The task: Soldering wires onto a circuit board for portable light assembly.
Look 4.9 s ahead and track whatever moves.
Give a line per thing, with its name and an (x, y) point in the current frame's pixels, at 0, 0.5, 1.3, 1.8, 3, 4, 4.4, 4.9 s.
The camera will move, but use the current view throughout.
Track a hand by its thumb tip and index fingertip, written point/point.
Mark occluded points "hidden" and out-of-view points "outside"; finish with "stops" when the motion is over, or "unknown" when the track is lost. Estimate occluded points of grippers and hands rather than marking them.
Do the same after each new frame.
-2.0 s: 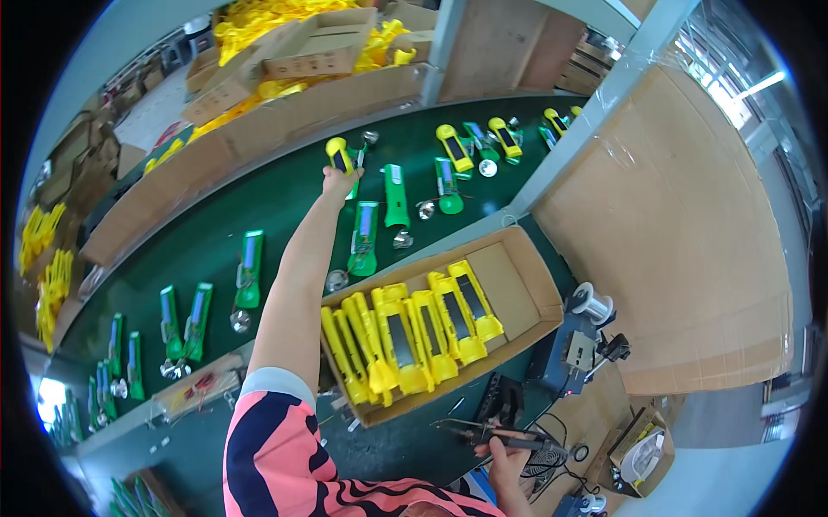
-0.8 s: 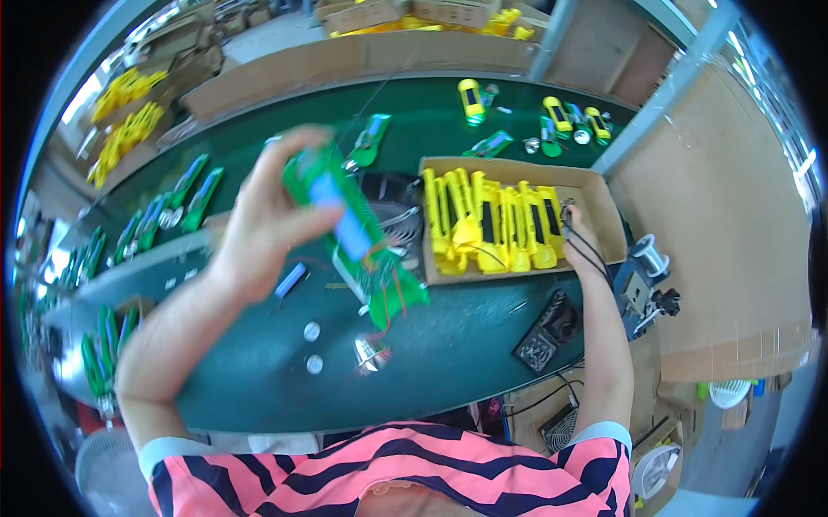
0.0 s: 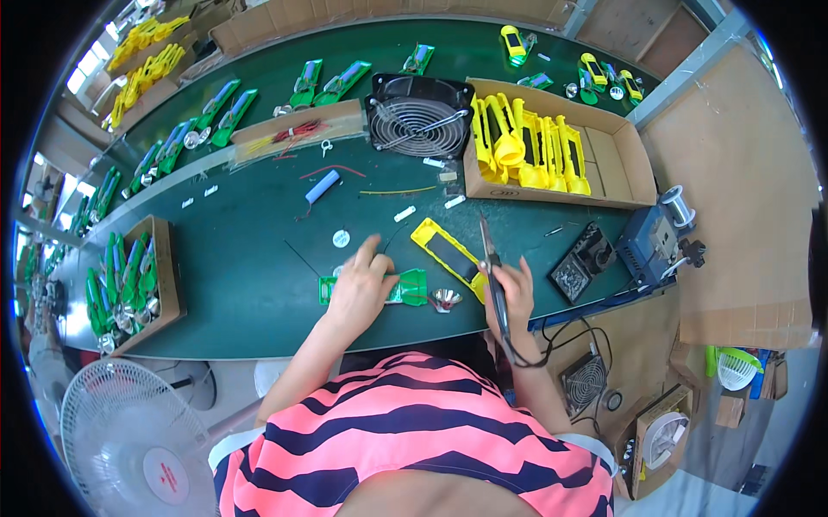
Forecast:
soldering iron: (494, 278) (471, 290) (461, 273) (461, 274) (487, 291) (476, 287) (510, 280) (496, 272)
yellow flashlight shell with solar panel: (450, 256) (422, 271) (404, 281) (404, 282) (412, 281) (406, 276) (394, 281) (394, 280)
left hand: (391, 279)/(386, 270) (374, 264)/(376, 256) (362, 276)/(369, 273) (360, 277)/(367, 275) (365, 273)/(365, 273) (412, 296)/(416, 291) (404, 282)/(405, 281) (405, 281)/(404, 283)
right hand: (485, 284)/(493, 270) (460, 299)/(464, 279) (445, 274)/(442, 269) (442, 275)/(440, 270) (463, 306)/(472, 272) (452, 299)/(457, 262) (484, 283)/(488, 273) (471, 278)/(471, 271)

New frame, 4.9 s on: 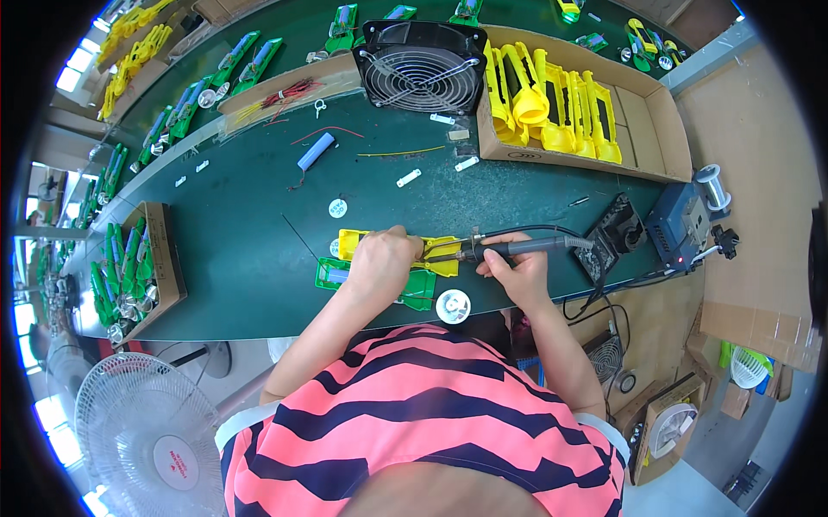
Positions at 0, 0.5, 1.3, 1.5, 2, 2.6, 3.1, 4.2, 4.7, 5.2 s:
soldering iron: (511, 247) (506, 279) (470, 259) (489, 274) (508, 297) (502, 295) (515, 293) stops
green flashlight body with circuit board: (378, 282) (378, 282) (396, 270) (402, 268) (397, 269) stops
yellow flashlight shell with solar panel: (399, 251) (399, 250) (401, 235) stops
left hand: (410, 254)/(409, 255) (409, 252)/(410, 253) (401, 274)/(401, 269) (400, 274)/(401, 268) (398, 277)/(392, 274) (396, 278)/(393, 276) (396, 276)/(393, 273) (332, 254)/(330, 247) (393, 287)/(401, 277) (393, 288)/(402, 278)
right hand: (483, 253)/(483, 243) (476, 284)/(490, 256) (448, 289)/(450, 232) (458, 289)/(463, 263) (484, 294)/(493, 280) (476, 292)/(485, 281) (492, 294)/(499, 276) stops

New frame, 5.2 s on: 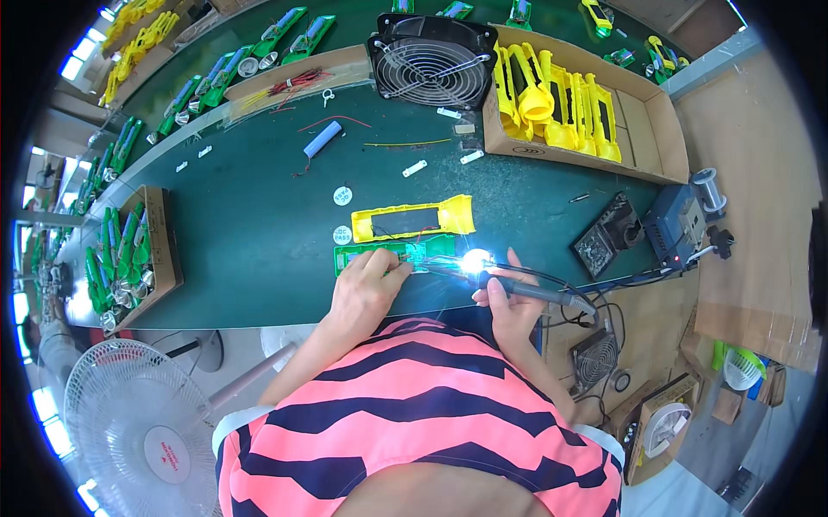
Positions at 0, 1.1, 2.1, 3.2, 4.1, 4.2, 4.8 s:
soldering iron: (515, 287) (535, 282) (595, 260) (621, 155) (619, 213) (534, 235) (495, 261)
green flashlight body with circuit board: (396, 255) (402, 257) (516, 37) (545, 16) stops
yellow flashlight shell with solar panel: (410, 220) (413, 221) (496, 6) (525, 5) stops
green flashlight body with circuit board: hidden hidden hidden (631, 19) (380, 277) (387, 281) (391, 287)
yellow flashlight shell with solar panel: (603, 119) (603, 119) (603, 119) (604, 122) (550, 159) (466, 220) (429, 257)
left hand: (396, 278)/(405, 267) (370, 239)/(370, 225) (466, 46)/(437, 9) (595, 40)/(654, 42) (405, 261)/(414, 257) (383, 251)/(386, 239) (386, 247)/(386, 248)
right hand: (492, 284)/(495, 270) (516, 279)/(521, 264) (589, 255)/(594, 247) (597, 166)/(622, 139) (599, 192)/(599, 180) (515, 230)/(510, 215) (475, 259)/(475, 250)

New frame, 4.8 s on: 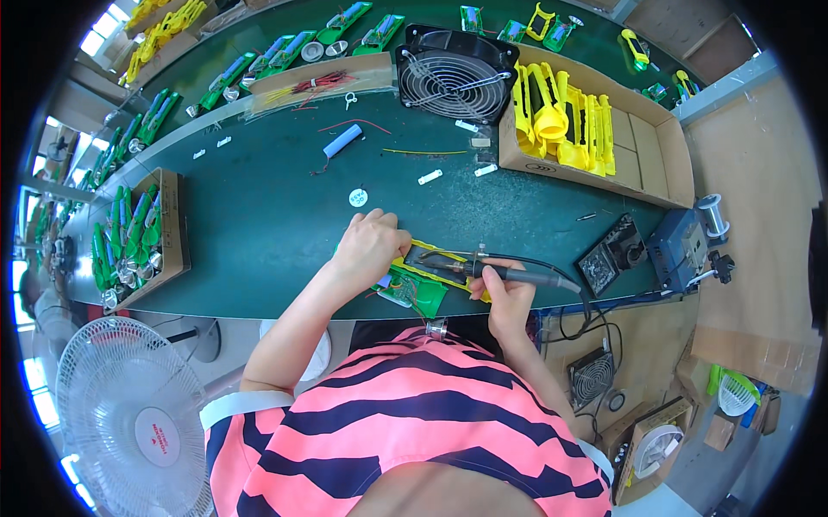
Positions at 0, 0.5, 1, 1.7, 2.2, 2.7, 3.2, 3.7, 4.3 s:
soldering iron: (502, 273) (494, 270) (502, 272) (513, 285) (513, 286) (514, 286) (514, 287) (508, 277) (524, 261)
yellow flashlight shell with solar panel: (439, 264) (434, 264) (437, 264) (441, 264) (439, 263) (447, 267) (445, 263) (422, 247) (421, 246)
left hand: (397, 251)/(397, 251) (397, 251)/(398, 251) (394, 251)/(395, 253) (395, 246)/(394, 249) (392, 249)/(398, 248) (415, 296)/(416, 296) (413, 286)/(414, 285) (430, 261)/(432, 258) (423, 255)/(425, 252)
right hand: (483, 269)/(484, 260) (474, 267)/(472, 259) (485, 268)/(484, 259) (484, 302)/(495, 271) unknown

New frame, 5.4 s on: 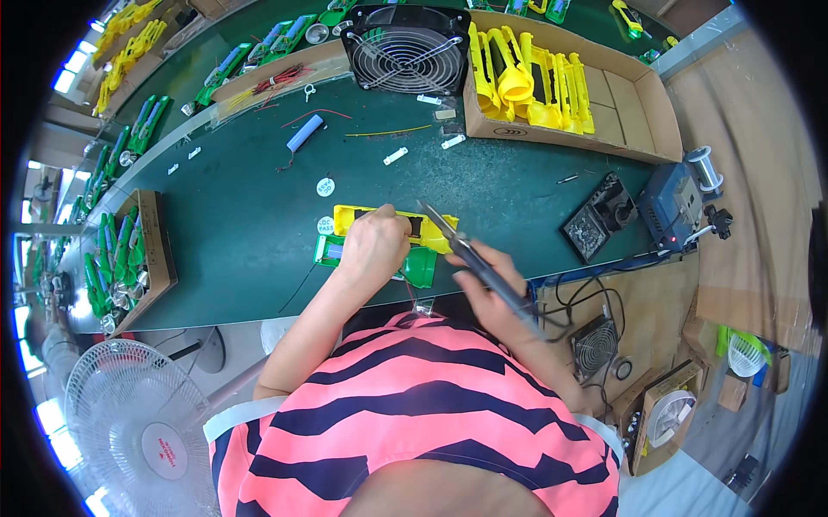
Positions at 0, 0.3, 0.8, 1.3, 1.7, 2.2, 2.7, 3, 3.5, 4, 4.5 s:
soldering iron: (481, 269) (450, 264) (474, 242) (509, 283) (503, 280) (517, 278) (516, 286) (513, 282) stops
green flashlight body with circuit board: (378, 260) (378, 260) (394, 255) stops
yellow flashlight shell with solar panel: (397, 226) (396, 226) (398, 214) stops
left hand: (399, 236)/(401, 233) (398, 240)/(398, 234) (403, 255)/(405, 247) (396, 260)/(393, 255) (394, 261)/(393, 257) (396, 260)/(393, 255) (392, 273)/(380, 273) (337, 266)/(333, 250) (393, 269)/(403, 258) (392, 275)/(402, 265) (393, 274)/(401, 266)
right hand: (453, 282)/(466, 245) (425, 288)/(436, 234) (443, 275)/(443, 230) (489, 279)/(493, 266) (481, 277)/(488, 264) (496, 273)/(499, 261) (496, 280)/(502, 267) (490, 280)/(495, 267) (490, 281)/(499, 267) (484, 281)/(490, 266) (493, 274)/(497, 261)

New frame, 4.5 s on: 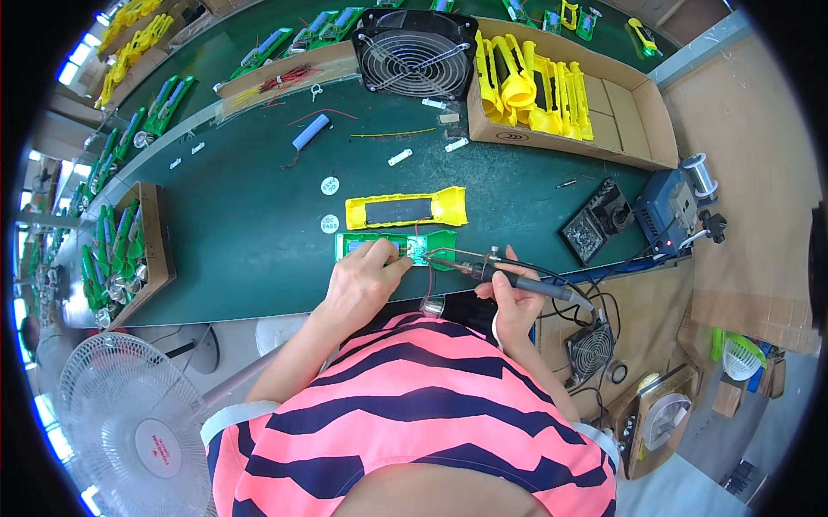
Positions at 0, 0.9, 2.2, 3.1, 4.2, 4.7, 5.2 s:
soldering iron: (514, 279) (558, 272) (617, 195) (616, 191) (477, 233) (465, 232) (506, 246)
green flashlight body with circuit board: (397, 249) outside stops
yellow flashlight shell with solar panel: (404, 209) (397, 223) outside stops
green flashlight body with circuit board: hidden hidden (544, 32) (367, 270) (381, 274) stops
yellow flashlight shell with solar panel: (582, 101) (582, 101) (582, 101) (544, 112) (410, 241) (405, 240) (413, 241)
left hand: (395, 273)/(403, 264) (340, 235)/(342, 220) (532, 33)/(547, 30) (400, 291)/(415, 269) (365, 240)/(370, 241) stops
right hand: (493, 274)/(497, 261) (544, 265)/(550, 254) (597, 185)/(614, 176) (572, 179)/(583, 150) (459, 233)/(458, 227) (446, 234)/(445, 229) (484, 250)/(490, 233)

